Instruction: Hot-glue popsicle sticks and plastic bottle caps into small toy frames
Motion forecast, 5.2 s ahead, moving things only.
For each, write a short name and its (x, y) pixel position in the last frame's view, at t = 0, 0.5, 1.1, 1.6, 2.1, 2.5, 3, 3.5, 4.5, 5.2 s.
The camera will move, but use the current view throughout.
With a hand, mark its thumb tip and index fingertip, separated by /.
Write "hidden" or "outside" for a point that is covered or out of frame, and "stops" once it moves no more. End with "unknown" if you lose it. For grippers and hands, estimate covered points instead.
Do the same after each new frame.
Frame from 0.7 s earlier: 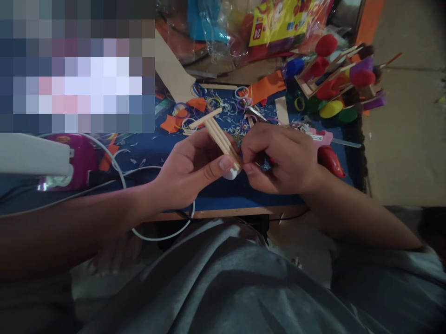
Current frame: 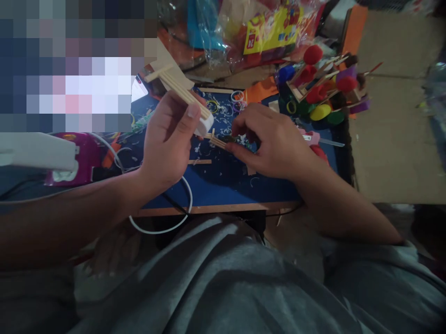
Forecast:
T-shaped stick frame with white cap: (183, 94) (175, 82) (187, 122) (197, 146) (194, 151) (194, 152) (196, 157) (197, 164) (198, 161) (197, 153)
stick frame with blue cap: (226, 145) (241, 136) (228, 144) (236, 154) (236, 156) (230, 165) (238, 160) (239, 165) (238, 164) (235, 159)
left hand: (198, 113)/(201, 107) (194, 85)/(196, 106) (239, 141)/(225, 141) (245, 171)/(231, 162) (245, 170)/(233, 167) (238, 166)/(232, 168) (251, 181)/(231, 170) (246, 177)/(229, 174) (241, 173)/(229, 174) (239, 165)/(225, 168)
right hand: (226, 146)/(231, 140) (245, 147)/(231, 130) (225, 166)/(222, 160) (234, 167)/(228, 152) (240, 171)/(238, 157) (262, 133)/(255, 143) (232, 180)/(236, 159) (238, 168)/(240, 167) (236, 174)/(239, 162) (236, 163)/(241, 156)

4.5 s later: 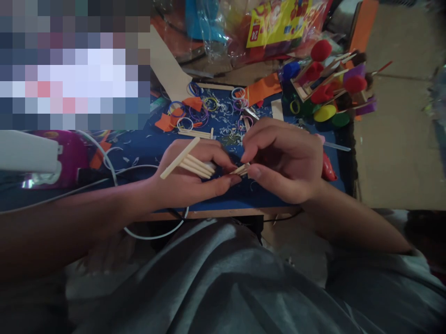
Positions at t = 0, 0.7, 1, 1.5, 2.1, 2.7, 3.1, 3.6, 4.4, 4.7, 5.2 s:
T-shaped stick frame with white cap: (194, 165) (193, 156) (193, 154) (194, 157) (192, 159) (194, 157) (195, 165) (196, 160) (198, 154) (201, 169) (198, 162)
stick frame with blue cap: (239, 171) (235, 165) (235, 163) (238, 165) (238, 167) (237, 168) (238, 176) (237, 169) (237, 174) (240, 190) (239, 181)
left hand: (241, 180)/(229, 180) (240, 171)/(224, 173) (237, 168)/(223, 170) (239, 170)/(225, 172) (240, 174)/(226, 175) (241, 176)/(225, 176) (235, 181)/(226, 182) (233, 177)/(223, 177) (238, 188)/(224, 184) (239, 197)/(228, 197) (236, 189)/(223, 189)
right hand: (236, 183)/(240, 168) (238, 171)/(242, 161) (231, 172)/(243, 160) (246, 172)/(243, 159) (275, 141)/(262, 159) (240, 173)/(242, 165) (257, 144)/(248, 147) (235, 173)/(247, 169) (240, 171)/(247, 172) (262, 136)/(264, 146) (239, 172)/(244, 159)

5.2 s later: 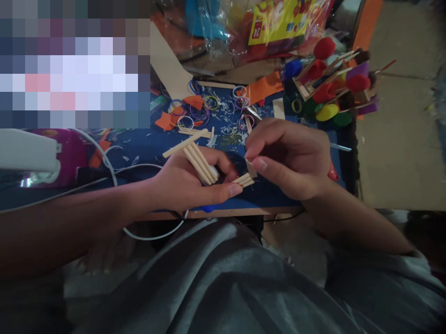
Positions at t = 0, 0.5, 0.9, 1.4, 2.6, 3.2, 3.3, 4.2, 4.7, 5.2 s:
right hand: (241, 171)/(246, 158) (232, 177)/(246, 172) (241, 175)/(250, 171) (246, 174)/(249, 172) (242, 183)/(247, 172) (247, 171)/(258, 170) (256, 156)/(261, 164) (251, 156)/(250, 163) (236, 181)/(250, 171) (245, 172)/(254, 175)

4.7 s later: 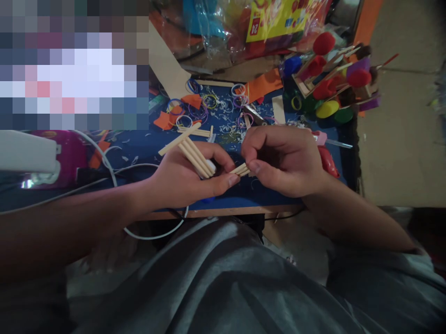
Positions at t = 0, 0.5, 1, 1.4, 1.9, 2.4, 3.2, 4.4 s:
T-shaped stick frame with white cap: (196, 158) (197, 159) (198, 157) (198, 157) (200, 155) (195, 155) (191, 157) (208, 171)
stick frame with blue cap: (238, 171) (239, 173) (240, 173) (240, 172) (239, 170) (238, 170) (238, 171) (242, 194)
left hand: (238, 182)/(224, 179) (239, 183)/(228, 181) (239, 182)/(227, 182) (235, 179)/(226, 181) (233, 178)/(224, 179) (234, 178)/(225, 181) (247, 187)/(221, 180) (238, 201)/(226, 200)
right hand: (235, 180)/(249, 170) (243, 171)/(252, 173) (243, 175)/(252, 174) (243, 174)/(253, 175) (244, 176)/(255, 180) (252, 167)/(249, 160) (246, 184)/(235, 171) (244, 190)/(256, 192)

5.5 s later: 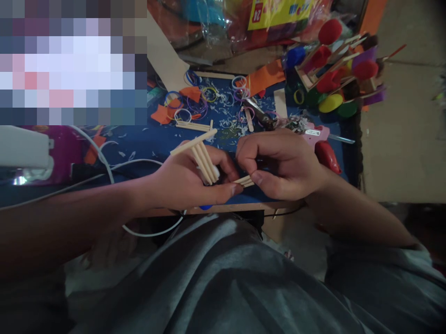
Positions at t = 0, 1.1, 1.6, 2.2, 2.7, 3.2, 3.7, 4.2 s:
T-shaped stick frame with white cap: (204, 161) (182, 124) (207, 91) (211, 94) (205, 112) (198, 129) (203, 134) (203, 136)
stick frame with blue cap: (243, 182) (254, 132) (257, 112) (270, 128) (273, 133) (273, 138) (272, 143) (271, 143)
left hand: (239, 188)/(227, 188) (219, 160)/(207, 127) (223, 142)/(213, 109) (228, 151)/(222, 108) (235, 154)/(229, 128) (234, 156)/(233, 129) (226, 146)/(229, 132) (221, 151)/(234, 138)
right hand: (244, 181)/(254, 180) (241, 143)/(245, 139) (242, 140)/(247, 104) (253, 128)/(253, 125) (256, 154)/(252, 133) (251, 175)/(255, 145) (246, 163)/(254, 153) (251, 159)/(253, 155)

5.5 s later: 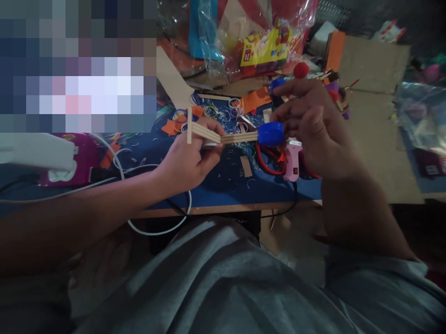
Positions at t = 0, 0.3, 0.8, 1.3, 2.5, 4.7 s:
T-shaped stick frame with white cap: (203, 133) (212, 138) (215, 137) (207, 132) (189, 117) (193, 119)
stick frame with blue cap: (254, 136) (248, 147) (246, 149) (251, 132) hidden hidden
pink hot glue gun: (293, 156) (292, 151) (304, 144) (327, 88) (290, 115) (278, 150)
left hand: (222, 150)/(221, 141) (219, 153)/(222, 148) (220, 155)/(221, 152) (226, 152)/(223, 146) (200, 102)/(202, 123) (212, 121)/(216, 136)
right hand: (306, 114)/(276, 97) (292, 156)/(301, 163) (291, 158)/(300, 157) (297, 132)/(293, 113) (267, 144)/(262, 133) (244, 165)/(239, 154)

